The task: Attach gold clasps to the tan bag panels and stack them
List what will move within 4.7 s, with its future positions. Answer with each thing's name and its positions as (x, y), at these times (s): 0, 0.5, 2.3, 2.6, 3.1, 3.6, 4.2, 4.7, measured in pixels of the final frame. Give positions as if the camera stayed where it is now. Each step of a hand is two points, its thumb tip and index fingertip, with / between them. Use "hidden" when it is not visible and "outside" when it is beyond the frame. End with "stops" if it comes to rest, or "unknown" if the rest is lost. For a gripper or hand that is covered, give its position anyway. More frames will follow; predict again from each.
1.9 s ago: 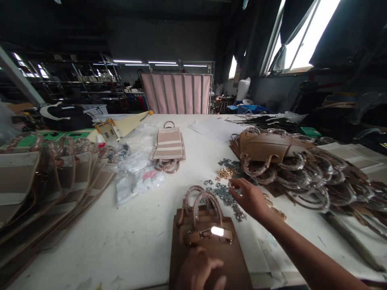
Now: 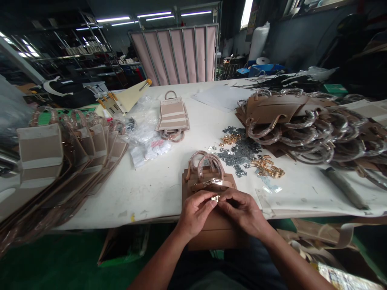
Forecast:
tan bag panel with handles: (210, 219) (210, 219) (216, 213) stops
small gold clasp: (215, 198) (216, 198) (224, 184) (218, 184) (215, 185) (213, 184) (212, 186) hidden
right hand: (220, 202)/(220, 206) (221, 198)/(218, 201) (228, 189)/(223, 184) (224, 186)/(218, 184) (218, 185)/(214, 185) (217, 186)/(210, 184) (215, 187)/(213, 190) (213, 187)/(213, 192)

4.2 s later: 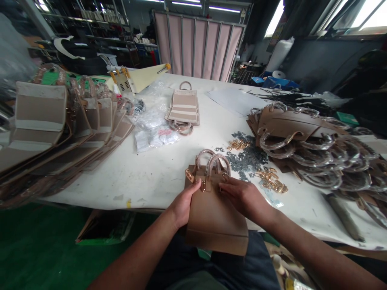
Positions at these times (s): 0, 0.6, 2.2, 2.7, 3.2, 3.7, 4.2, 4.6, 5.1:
tan bag panel with handles: (216, 215) (216, 216) (238, 169) (184, 101) stops
tan bag panel with handles: hidden hidden hidden (201, 164) (209, 193) (212, 198) (212, 197) (214, 199) (216, 205)
left hand: (201, 179)/(217, 184) (201, 179)/(214, 181) (190, 204)/(184, 185) unknown
right hand: (224, 190)/(219, 192) (222, 189)/(219, 194) (286, 148)/(273, 134) (193, 78)/(198, 78) (230, 187)/(232, 176) (231, 187)/(231, 174) (266, 186)/(261, 181) (265, 183)/(262, 184) (269, 190)/(266, 183)

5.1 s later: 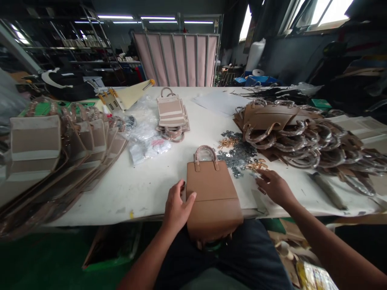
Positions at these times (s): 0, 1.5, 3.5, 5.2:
tan bag panel with handles: (213, 201) (230, 195) (253, 237) (226, 211)
left hand: (191, 190)/(183, 177) (230, 225)/(227, 195) (274, 205)/(288, 203) (185, 176)/(179, 175)
right hand: (258, 178)/(255, 173) (246, 182)/(246, 180) unknown

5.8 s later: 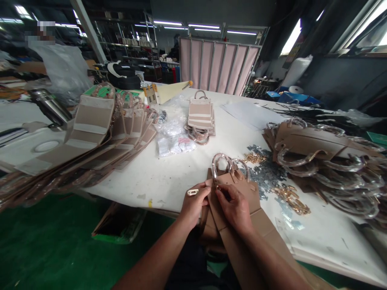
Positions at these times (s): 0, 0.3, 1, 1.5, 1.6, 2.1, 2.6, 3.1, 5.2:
tan bag panel with handles: (248, 234) (248, 231) (245, 223) (243, 215) (237, 228) (254, 231) (256, 229) (244, 226) (237, 222)
small gold clasp: hidden hidden hidden hidden hidden (305, 202) (317, 204) (261, 191) (241, 173)

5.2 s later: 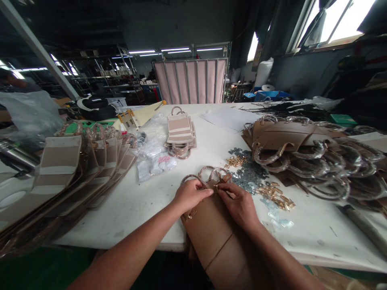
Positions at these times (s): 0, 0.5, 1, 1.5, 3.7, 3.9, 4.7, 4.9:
tan bag panel with handles: (221, 242) (232, 264) (234, 283) (234, 274) outside stops
small gold clasp: hidden hidden hidden hidden (228, 162) (228, 166) (213, 246) (212, 247)
left hand: (212, 192)/(206, 193) (215, 198)/(212, 197) (217, 206)/(216, 205) (217, 203)/(217, 207) (205, 231)/(211, 222) (203, 226)/(206, 219) (215, 252)/(208, 245) (216, 255)/(209, 246)
right hand: (221, 190)/(218, 189) (228, 199)/(223, 196) (228, 203)/(220, 198) (226, 202)/(219, 201) (227, 165)/(225, 166) (227, 168)/(225, 169) (219, 254)/(219, 248) (218, 253)/(217, 250)

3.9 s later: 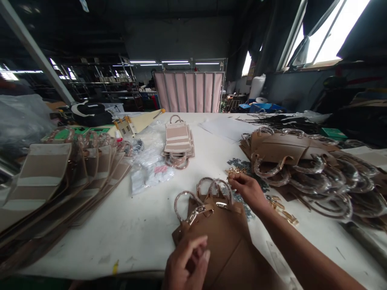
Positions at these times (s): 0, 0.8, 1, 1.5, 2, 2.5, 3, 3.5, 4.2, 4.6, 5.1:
tan bag panel with handles: (230, 254) (230, 254) (230, 254) (230, 254) (230, 254) (230, 254) (230, 254) (230, 254) outside (232, 285) (225, 274)
small gold clasp: (230, 180) (218, 280) (218, 281) outside outside outside outside (208, 259) (174, 264) (208, 207) (201, 209)
left hand: (205, 252)/(208, 242) (222, 288)/(212, 278) outside/(213, 278) outside/(219, 285) outside outside outside (204, 278)/(194, 257) (187, 247)/(172, 228) (184, 224)/(188, 219) (181, 223)/(190, 213)
right hand: (229, 181)/(227, 182) outside/(226, 283) outside/(224, 285) outside outside outside outside (211, 259)/(210, 262) (178, 266)/(177, 265) (211, 212)/(208, 210) (206, 215)/(201, 215)

